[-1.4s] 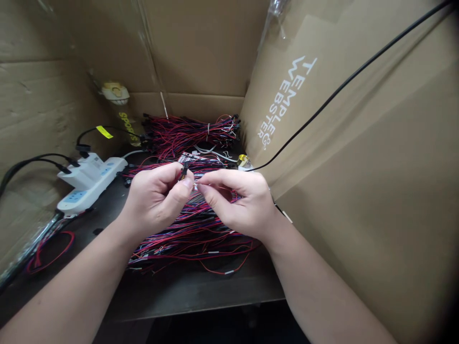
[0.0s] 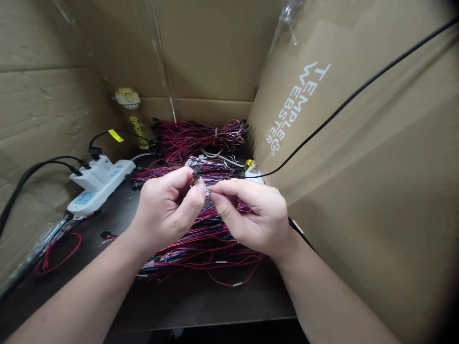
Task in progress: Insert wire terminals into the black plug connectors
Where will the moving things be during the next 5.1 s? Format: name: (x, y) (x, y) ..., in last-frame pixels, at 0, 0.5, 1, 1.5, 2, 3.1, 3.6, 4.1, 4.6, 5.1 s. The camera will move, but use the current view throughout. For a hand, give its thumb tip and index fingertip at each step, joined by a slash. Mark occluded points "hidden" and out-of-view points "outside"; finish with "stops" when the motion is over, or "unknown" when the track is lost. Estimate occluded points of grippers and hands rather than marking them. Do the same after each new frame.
wire harness with black plug connector: (202, 182) (195, 186) (188, 186) (183, 185) (196, 186) (201, 186) (202, 186) (201, 184) stops
left hand: (202, 184)/(200, 200) (199, 186)/(199, 205) (190, 186)/(190, 195) (190, 184)/(183, 196) (208, 193)/(199, 200) (205, 190)/(203, 195) (207, 190)/(204, 200) (205, 188)/(202, 198) (213, 188)/(202, 198) (206, 186)/(203, 196)

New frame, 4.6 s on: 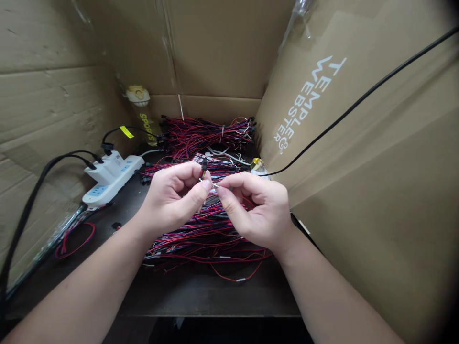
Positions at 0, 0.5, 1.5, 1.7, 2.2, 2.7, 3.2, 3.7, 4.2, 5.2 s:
left hand: (220, 184)/(209, 193) (213, 182)/(210, 191) (213, 186)/(210, 194) (214, 184)/(210, 192) (208, 185)/(205, 193) (209, 186)/(204, 195) (210, 185)/(205, 195) (208, 186)/(204, 195) (211, 190)/(204, 201) (216, 193)/(200, 202)
right hand: (219, 194)/(216, 194) (221, 192)/(215, 189) (219, 195)/(220, 195) (222, 196)/(217, 190) (222, 190)/(218, 192) (220, 188)/(221, 192) (218, 184)/(219, 191) (218, 185)/(220, 195) (219, 183)/(220, 193) (216, 186)/(218, 194)

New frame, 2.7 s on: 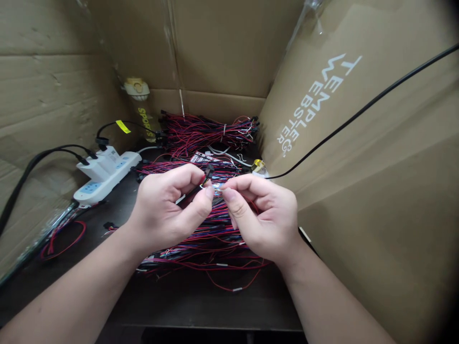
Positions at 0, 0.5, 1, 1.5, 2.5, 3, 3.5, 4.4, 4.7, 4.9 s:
wire harness with black plug connector: (212, 183) (213, 182) (211, 184) (213, 185) (211, 188) stops
left hand: (208, 190)/(203, 199) (209, 189)/(203, 199) (207, 190)/(202, 199) (210, 194)/(202, 206) (215, 197)/(197, 207) (215, 198)/(200, 208) (215, 200)/(199, 211) (215, 197)/(202, 209) (216, 198)/(202, 209) (211, 199)/(203, 209)
right hand: (220, 193)/(221, 197) (219, 189)/(219, 196) (219, 190)/(220, 200) (220, 187)/(220, 198) (216, 191)/(218, 199) (213, 197)/(216, 202) (206, 201)/(221, 211) (212, 195)/(221, 210) (213, 195)/(221, 206) (210, 196)/(222, 204)

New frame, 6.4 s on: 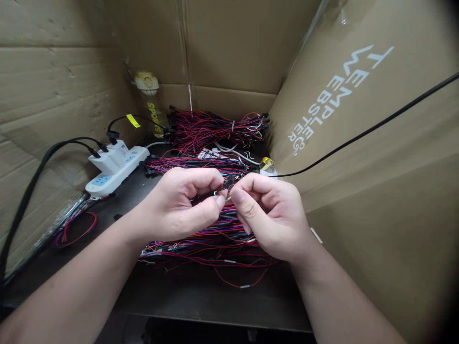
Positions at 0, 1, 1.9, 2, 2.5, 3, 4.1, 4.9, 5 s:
wire harness with black plug connector: (227, 191) (222, 187) (217, 184) (217, 184) stops
left hand: (225, 199)/(207, 209) (222, 199)/(207, 209) (216, 195)/(212, 210) (216, 196)/(212, 209) (218, 180)/(214, 202) (222, 190)/(203, 206) (224, 189)/(211, 206) (226, 191)/(206, 204) (227, 188)/(205, 207)
right hand: (222, 198)/(232, 207) (217, 200)/(231, 207) (226, 193)/(228, 199) (226, 193)/(228, 199) (229, 190)/(230, 196) (227, 191)/(230, 197) (227, 194)/(231, 198) (225, 191)/(227, 197) (225, 191)/(227, 196)

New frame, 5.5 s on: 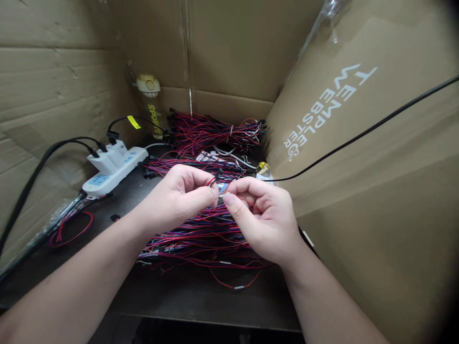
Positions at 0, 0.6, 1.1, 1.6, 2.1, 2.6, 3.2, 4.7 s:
left hand: (217, 195)/(210, 210) (221, 194)/(207, 210) (217, 196)/(206, 210) (217, 201)/(201, 213) (217, 202)/(205, 214) (221, 201)/(208, 214) (220, 201)/(209, 214) (212, 190)/(201, 207)
right hand: (221, 196)/(221, 200) (219, 196)/(223, 197) (221, 196)/(223, 199) (213, 206)/(222, 202) (212, 204)/(220, 201) (215, 202)/(219, 198) (212, 204)/(224, 199) (216, 201)/(220, 203)

